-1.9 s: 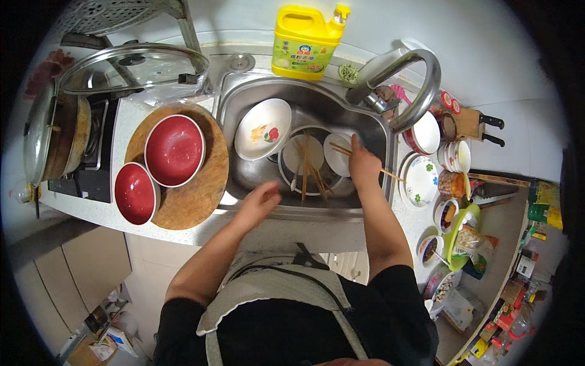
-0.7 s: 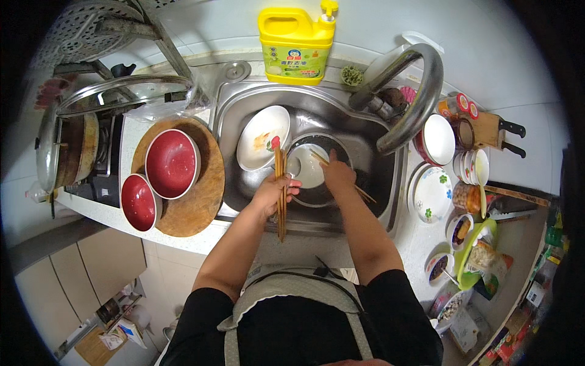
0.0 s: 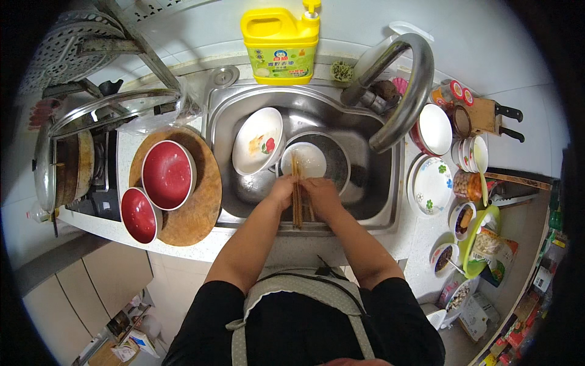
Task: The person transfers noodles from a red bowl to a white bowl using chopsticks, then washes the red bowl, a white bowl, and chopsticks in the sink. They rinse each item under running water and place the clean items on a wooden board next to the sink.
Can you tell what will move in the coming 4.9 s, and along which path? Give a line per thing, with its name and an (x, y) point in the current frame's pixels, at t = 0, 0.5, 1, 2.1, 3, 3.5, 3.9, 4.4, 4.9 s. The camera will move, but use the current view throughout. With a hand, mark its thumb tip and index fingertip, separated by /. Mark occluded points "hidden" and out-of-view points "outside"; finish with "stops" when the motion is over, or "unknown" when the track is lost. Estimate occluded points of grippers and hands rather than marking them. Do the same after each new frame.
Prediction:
bunch of wooden chopsticks: (297, 190) (300, 191) (300, 197) (309, 193) (345, 166) (347, 166) (313, 141) (319, 153) (332, 156)
curved steel faucet: (416, 48) (416, 48) (416, 48) (416, 48) (394, 49) (412, 53) stops
left hand: (299, 173)/(302, 173) (307, 186)/(305, 175) (307, 191)/(296, 172) (320, 172)/(320, 179) (333, 141)/(343, 136) (335, 140)/(343, 134) (309, 140)/(321, 132) (316, 145)/(325, 137) (321, 152)/(315, 132)
right hand: (308, 193)/(301, 183) (297, 164)/(304, 162) (302, 161)/(304, 160) (319, 140)/(314, 149) (393, 103)/(393, 94) (398, 105)/(403, 92) (323, 137)/(314, 128) (323, 140)/(311, 136) (324, 138)/(320, 135)

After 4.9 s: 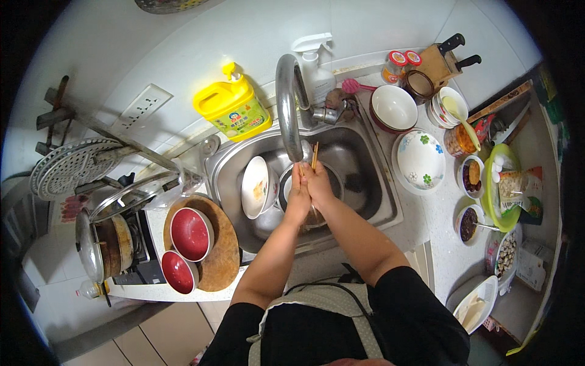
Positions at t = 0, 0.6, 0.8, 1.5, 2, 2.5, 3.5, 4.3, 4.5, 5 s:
bunch of wooden chopsticks: (313, 176) (297, 191) (299, 197) (304, 200) (301, 182) (307, 190) (322, 181) (320, 179) (319, 171) (316, 169)
metal spoon: hidden hidden hidden hidden hidden (298, 169) (302, 157) (287, 161) (287, 173) (292, 173)
left hand: (305, 176)/(296, 162) (301, 199)/(297, 184) (305, 199)/(302, 197) (310, 197)/(307, 194) (294, 179)/(300, 195) (301, 178)/(305, 178) (304, 177)/(305, 176) (296, 176)/(300, 176) (290, 189)/(295, 193) (292, 192)/(297, 197)
right hand: (304, 163)/(301, 162) (297, 167)/(297, 166) (302, 164)/(303, 163) (314, 145)/(308, 157) (300, 162)/(294, 164) (304, 169)/(300, 166) (317, 159)/(317, 157) (314, 159)/(311, 165) (327, 143)/(321, 157) (307, 160)/(305, 175)

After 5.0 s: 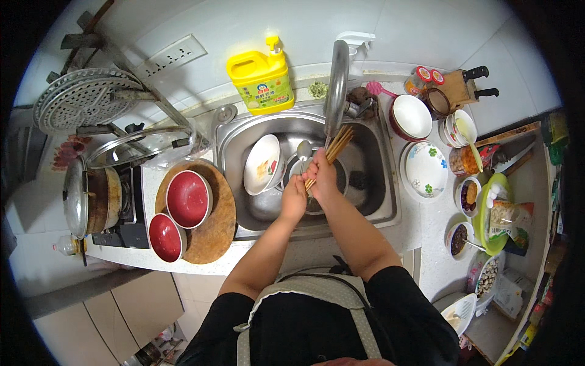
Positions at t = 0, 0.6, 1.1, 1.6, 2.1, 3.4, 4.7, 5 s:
bunch of wooden chopsticks: (329, 157) (319, 167) (339, 164) (339, 165) (341, 163) (323, 168) (325, 163) (323, 159)
metal spoon: (303, 157) (313, 162) (323, 165) (321, 160) (322, 163) (303, 176) (300, 171) (303, 170)
left hand: (299, 176)/(303, 182) (295, 182)/(301, 186) (317, 178)/(324, 181) (319, 163)/(321, 174) (312, 173)/(319, 166) (302, 182)/(303, 190) (299, 173)/(299, 185) (303, 174)/(308, 188)
right hand: (322, 147)/(317, 161) (315, 146)/(308, 155) (326, 151)/(329, 153) (327, 147)/(327, 155) (331, 150)/(329, 151) (343, 123)/(333, 135) (342, 125)/(335, 135) (329, 131)/(328, 134)

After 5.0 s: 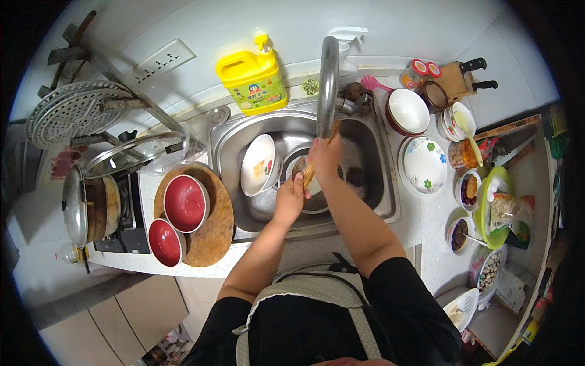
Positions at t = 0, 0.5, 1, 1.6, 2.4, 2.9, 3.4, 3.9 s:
bunch of wooden chopsticks: (318, 157) (300, 169) (315, 172) (323, 196) (336, 243) (447, 285) hidden (512, 336)
metal spoon: (298, 169) (278, 178) hidden hidden hidden hidden hidden (462, 341)
left hand: (299, 174)/(304, 187) (278, 186)/(278, 198) (293, 186)/(289, 187) (250, 172)/(253, 166) (271, 160)/(269, 154) (310, 167)/(297, 160) (461, 291)/(450, 289) (461, 346)/(451, 345)
right hand: (323, 129)/(322, 131) (355, 115)/(362, 105) (323, 163)/(314, 171) (317, 199)/(323, 193) (334, 264)/(340, 262) (446, 305)/(448, 298) unknown

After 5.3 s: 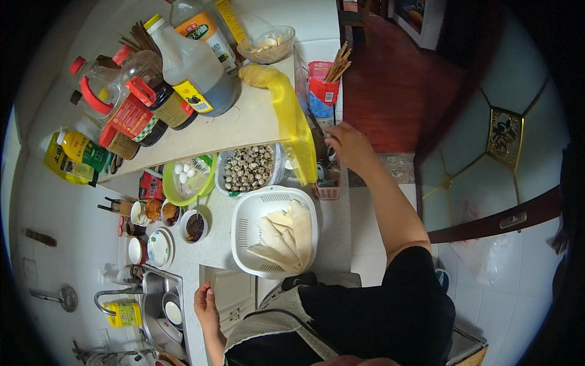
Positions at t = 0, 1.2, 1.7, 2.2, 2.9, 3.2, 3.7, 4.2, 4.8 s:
metal fork: hidden hidden hidden (382, 111) (329, 134) hidden hidden hidden hidden
metal fork: hidden hidden hidden hidden hidden hidden (347, 63) (348, 109) (333, 125)
left hand: (210, 290)/(209, 284) (210, 288)/(209, 282) (208, 284)/(209, 280) (209, 284)/(210, 280) (206, 294)/(207, 289) (207, 295)/(207, 290) (209, 301)/(209, 296) (210, 297)/(210, 292) (211, 305)/(212, 301)
right hand: (329, 138)/(329, 130) (346, 71)/(343, 56) (347, 53)/(345, 48) (404, 84)/(401, 78) (333, 135)/(336, 127) (344, 96)/(345, 88) (356, 55)/(357, 53) (371, 94)/(371, 92) (340, 121)/(341, 124)

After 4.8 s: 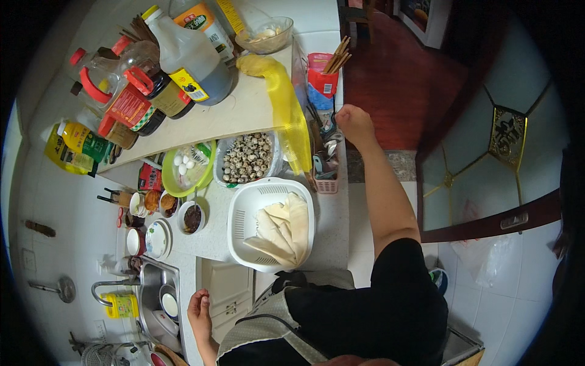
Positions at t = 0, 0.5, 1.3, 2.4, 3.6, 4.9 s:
bunch of wooden chopsticks: (336, 58) (336, 58) (336, 58) (336, 58) (321, 53) hidden
left hand: (206, 297)/(206, 293) (208, 301)/(208, 297) (210, 304)/(210, 300) (211, 304)/(211, 298) (213, 305)/(213, 301) (196, 323)/(195, 318)
right hand: (339, 113)/(341, 117) (335, 106)/(338, 105) (334, 107)/(334, 110) (333, 108)/(333, 111) (314, 57)/(325, 55) (219, 189)/(217, 159)

